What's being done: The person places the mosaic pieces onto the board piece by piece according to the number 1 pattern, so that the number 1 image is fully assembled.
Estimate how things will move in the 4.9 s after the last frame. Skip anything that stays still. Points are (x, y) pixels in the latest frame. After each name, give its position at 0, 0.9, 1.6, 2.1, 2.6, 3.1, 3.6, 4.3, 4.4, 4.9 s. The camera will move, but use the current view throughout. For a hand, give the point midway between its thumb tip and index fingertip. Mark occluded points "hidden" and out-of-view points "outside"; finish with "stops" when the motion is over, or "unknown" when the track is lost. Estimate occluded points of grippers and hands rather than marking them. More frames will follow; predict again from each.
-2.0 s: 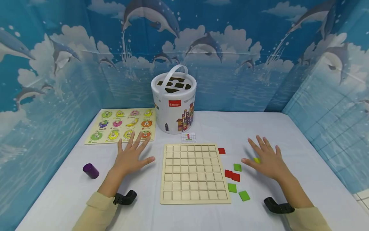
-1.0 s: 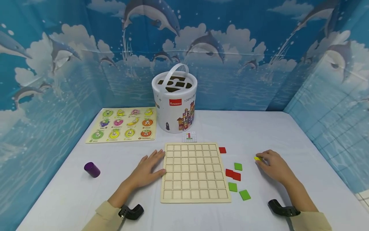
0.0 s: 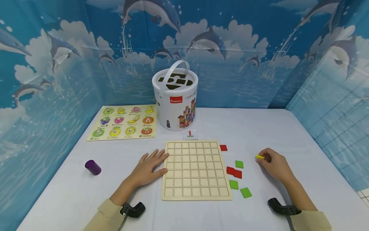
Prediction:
yellow triangle mosaic piece: (259, 157) (249, 156) (236, 158) (223, 159) (211, 156) (203, 154) (194, 151) (186, 148) stops
right hand: (264, 159) (251, 156) (240, 160) (227, 161) (215, 158) (207, 156) (198, 152) (190, 149) stops

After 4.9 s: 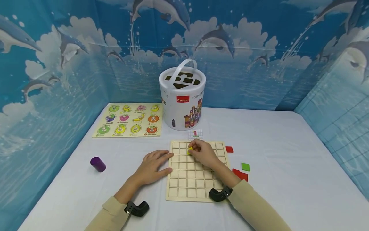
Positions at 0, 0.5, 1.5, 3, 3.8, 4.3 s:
right hand: (194, 150) (194, 150) (196, 150) (212, 143) (234, 140) (239, 142)

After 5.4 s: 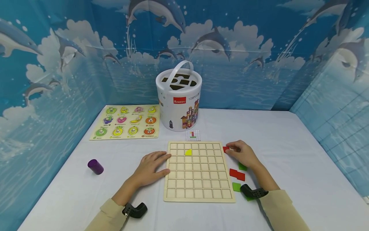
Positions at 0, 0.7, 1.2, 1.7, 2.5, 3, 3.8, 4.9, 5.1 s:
red square mosaic piece: (226, 149) (228, 149) (228, 150) (227, 149) (220, 149) (210, 153) (199, 152) (196, 152) (195, 152)
right hand: (232, 148) (234, 149) (235, 149) (235, 148) (227, 148) (217, 151) (205, 150) (202, 151) (202, 151)

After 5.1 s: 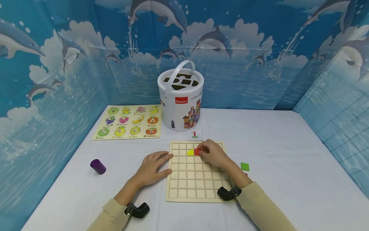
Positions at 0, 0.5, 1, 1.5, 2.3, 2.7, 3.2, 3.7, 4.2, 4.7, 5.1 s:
right hand: (204, 151) (204, 151) (206, 151) (210, 152) (224, 156) (232, 158) (238, 163) (239, 170) (239, 172) (240, 169) (239, 168)

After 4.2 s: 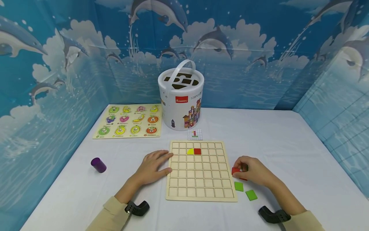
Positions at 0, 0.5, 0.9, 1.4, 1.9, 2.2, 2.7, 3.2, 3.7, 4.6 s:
red square mosaic piece: (235, 171) (237, 167) (236, 166) (234, 164) (228, 162) (223, 160) (212, 160) (205, 160) (199, 159) (198, 159)
right hand: (239, 172) (240, 169) (239, 168) (238, 166) (232, 164) (227, 162) (216, 161) (209, 160) (203, 159) (203, 157)

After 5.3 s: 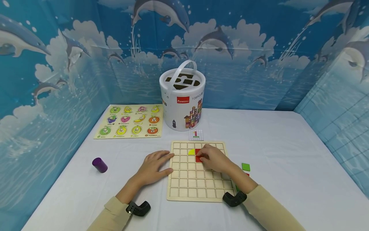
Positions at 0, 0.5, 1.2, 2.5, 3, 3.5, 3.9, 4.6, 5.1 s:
right hand: (204, 158) (206, 158) (215, 160) (237, 162) (245, 164) (247, 173) (247, 176) (248, 175) (247, 170)

